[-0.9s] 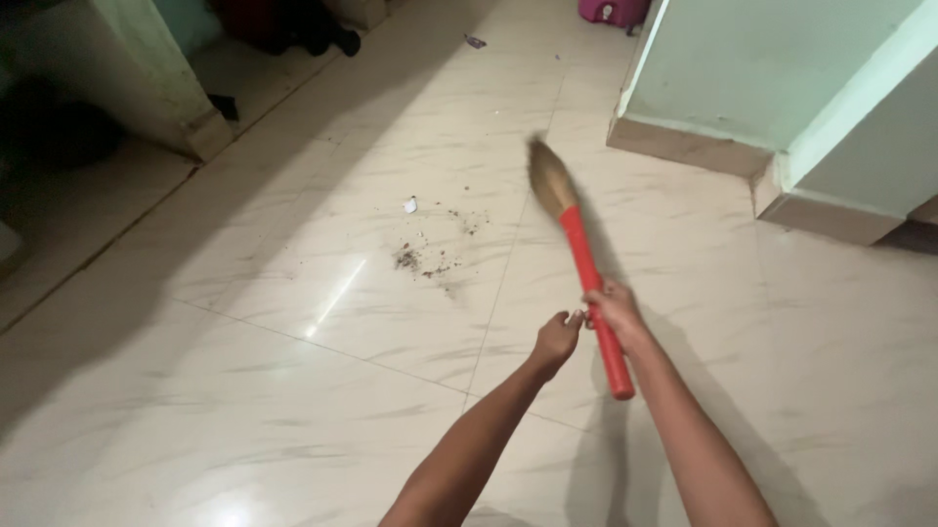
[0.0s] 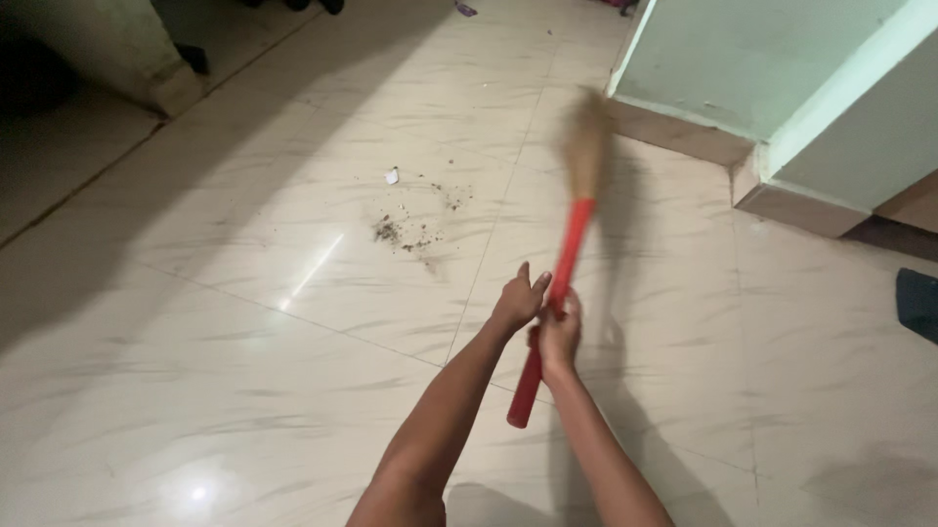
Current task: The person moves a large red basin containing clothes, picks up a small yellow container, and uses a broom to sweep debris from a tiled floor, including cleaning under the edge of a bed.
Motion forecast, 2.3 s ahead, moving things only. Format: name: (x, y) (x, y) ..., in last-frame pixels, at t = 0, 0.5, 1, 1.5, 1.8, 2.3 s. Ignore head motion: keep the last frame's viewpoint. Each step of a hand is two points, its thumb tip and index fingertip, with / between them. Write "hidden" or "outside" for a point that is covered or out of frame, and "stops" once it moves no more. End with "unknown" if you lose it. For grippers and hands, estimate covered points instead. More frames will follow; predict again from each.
grass broom with red handle: (566, 261) (545, 305) (526, 269) (447, 262) (452, 257) (439, 261)
left hand: (547, 275)/(522, 266) (559, 283)/(537, 285) (536, 256)/(492, 241) (464, 252)/(434, 270) (461, 247)/(443, 267) (456, 243)/(439, 270)
right hand: (543, 305)/(555, 288) (532, 361)/(546, 331) (539, 337)/(551, 301) (546, 283)/(532, 262) (469, 266)/(477, 255) (475, 289)/(469, 259)

